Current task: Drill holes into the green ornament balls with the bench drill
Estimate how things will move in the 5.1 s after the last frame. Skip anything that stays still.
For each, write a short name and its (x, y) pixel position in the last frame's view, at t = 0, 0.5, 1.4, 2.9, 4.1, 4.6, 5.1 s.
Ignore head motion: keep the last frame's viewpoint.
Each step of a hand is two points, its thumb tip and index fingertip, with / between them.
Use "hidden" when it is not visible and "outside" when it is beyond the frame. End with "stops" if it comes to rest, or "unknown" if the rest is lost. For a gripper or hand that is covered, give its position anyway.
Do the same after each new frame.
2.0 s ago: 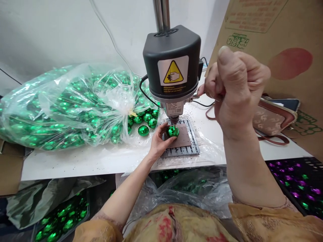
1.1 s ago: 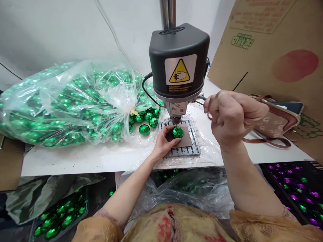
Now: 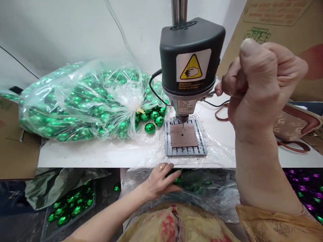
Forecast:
drill press feed lever: (212, 93) (213, 92) (216, 92) (217, 92) (216, 93) (219, 91) (214, 95)
shiny green ornament ball: (150, 128) (162, 127) (186, 130) (184, 134) hidden hidden hidden
shiny green ornament ball: (159, 121) (159, 121) (159, 121) (159, 121) (178, 130) (186, 130) (187, 130)
left hand: (180, 183)/(181, 172) (163, 129)/(159, 121) (187, 135)/(182, 125) (185, 139)/(178, 131) (177, 131)/(173, 124) (186, 134)/(183, 125) (187, 135)/(183, 125)
right hand: (248, 39)/(245, 86) (251, 42)/(246, 87) (250, 48)/(244, 93) (243, 50)/(242, 92) (252, 44)/(244, 87) (253, 46)/(247, 89) (243, 85)/(248, 114)

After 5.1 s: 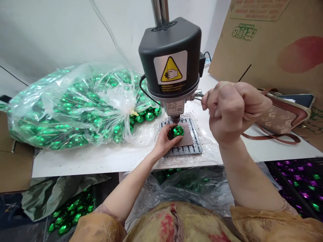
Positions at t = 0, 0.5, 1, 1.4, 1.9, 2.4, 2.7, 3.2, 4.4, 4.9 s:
shiny green ornament ball: (178, 132) (178, 132) (178, 132) (172, 174) hidden hidden hidden hidden hidden hidden
shiny green ornament ball: (150, 116) (150, 116) (150, 116) (150, 116) (150, 117) (154, 119) (171, 127) (178, 133) (178, 131) (175, 157)
left hand: (181, 135)/(177, 126) (182, 136)/(177, 126) (182, 135)/(176, 126) (173, 189)/(173, 178) (150, 115)/(148, 112) (155, 117)/(152, 114) (174, 129)/(166, 123) (181, 138)/(175, 128) (181, 137)/(175, 127) (180, 161)/(176, 152)
right hand: (222, 87)/(233, 114) (213, 106)/(228, 124) (215, 81)/(223, 112) (221, 41)/(225, 84) (227, 45)/(223, 89) (222, 55)/(226, 95) (222, 56)/(225, 95) (226, 53)/(229, 95) (209, 114)/(223, 129) (221, 45)/(227, 85)

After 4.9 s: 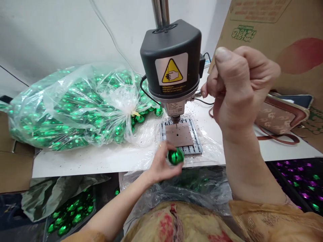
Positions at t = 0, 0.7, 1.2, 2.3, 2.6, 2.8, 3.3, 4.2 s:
drill press feed lever: (199, 94) (197, 95) (198, 94) (198, 97) (198, 97) (198, 98) (199, 99) (203, 83)
shiny green ornament ball: hidden hidden (164, 123) (179, 132) (179, 131) (179, 132) (179, 132) (173, 135)
left hand: (181, 161)/(176, 152) (158, 115)/(163, 110) (163, 122)/(159, 119) (182, 138)/(176, 126) (182, 138)/(176, 126) (182, 138)/(176, 126) (183, 137)/(176, 126) (179, 137)/(172, 129)
right hand: (220, 47)/(226, 86) (221, 58)/(223, 94) (222, 58)/(225, 96) (218, 90)/(234, 115) (214, 97)/(223, 121) (211, 111)/(224, 126) (209, 117)/(224, 129) (203, 22)/(214, 40)

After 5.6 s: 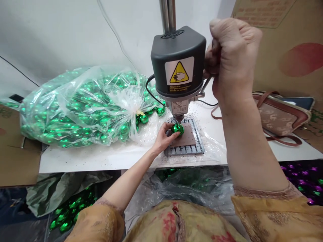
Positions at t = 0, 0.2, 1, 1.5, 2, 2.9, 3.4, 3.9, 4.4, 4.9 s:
drill press feed lever: (205, 85) (205, 86) (200, 97) (200, 99) (201, 100) (199, 93) (198, 93) (200, 94) stops
shiny green ornament ball: (160, 111) (160, 111) (160, 111) (160, 111) (160, 111) (160, 111) (159, 116) (158, 114) (174, 128) (180, 132)
left hand: (180, 132)/(174, 126) (183, 136)/(178, 126) (185, 136)/(179, 126) (185, 136)/(178, 126) (185, 137)/(178, 126) (157, 119)/(160, 114) (160, 117)/(157, 112) (161, 113)/(158, 109) (176, 130)/(172, 123) (183, 137)/(179, 126)
right hand: (211, 25)/(219, 45) (210, 25)/(218, 45) (216, 90)/(230, 115) (212, 107)/(224, 123) (211, 112)/(225, 128) (224, 57)/(226, 89) (225, 59)/(226, 92) (223, 60)/(226, 93) (223, 64)/(226, 95) (222, 64)/(228, 97)

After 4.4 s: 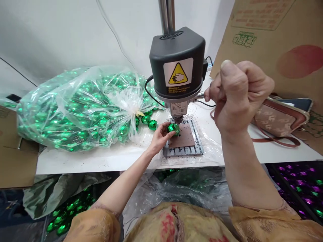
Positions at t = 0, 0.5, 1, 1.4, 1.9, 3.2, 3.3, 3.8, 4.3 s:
shiny green ornament ball: (174, 128) (180, 132) (180, 130) (178, 129) (175, 129) hidden hidden hidden hidden
shiny green ornament ball: (152, 125) (152, 125) (152, 125) (152, 125) (152, 125) (158, 124) (166, 126) (176, 129) (180, 132)
left hand: (175, 131)/(171, 124) (183, 138)/(178, 127) (184, 137)/(178, 126) (184, 137)/(178, 127) (184, 137)/(178, 127) (160, 122)/(158, 117) (165, 125)/(163, 119) (180, 134)/(174, 124) (185, 138)/(178, 126)
right hand: (223, 65)/(226, 96) (222, 64)/(228, 98) (221, 83)/(233, 110) (215, 99)/(224, 122) (215, 103)/(227, 123) (223, 49)/(227, 83) (225, 45)/(228, 82) (224, 49)/(228, 83) (224, 64)/(227, 98)

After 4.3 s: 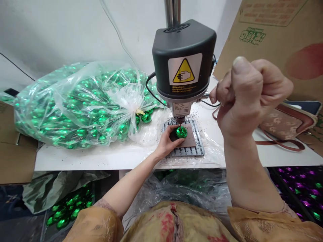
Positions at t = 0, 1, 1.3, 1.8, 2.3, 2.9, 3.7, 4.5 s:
shiny green ornament ball: (181, 132) (181, 133) (176, 143) hidden hidden hidden hidden hidden
shiny green ornament ball: (146, 118) (146, 118) (146, 118) (146, 118) (163, 124) (179, 131) (181, 132) (181, 132)
left hand: (185, 139)/(179, 126) (185, 139)/(179, 127) (183, 151)/(178, 139) (149, 131)/(151, 126) (164, 123)/(160, 117) (182, 136)/(177, 125) (186, 137)/(178, 126) (186, 137)/(178, 127)
right hand: (236, 62)/(236, 99) (223, 82)/(231, 113) (233, 34)/(237, 74) (236, 36)/(241, 75) (238, 37)/(238, 76) (235, 38)/(239, 79) (238, 57)/(238, 97) (226, 102)/(228, 126)

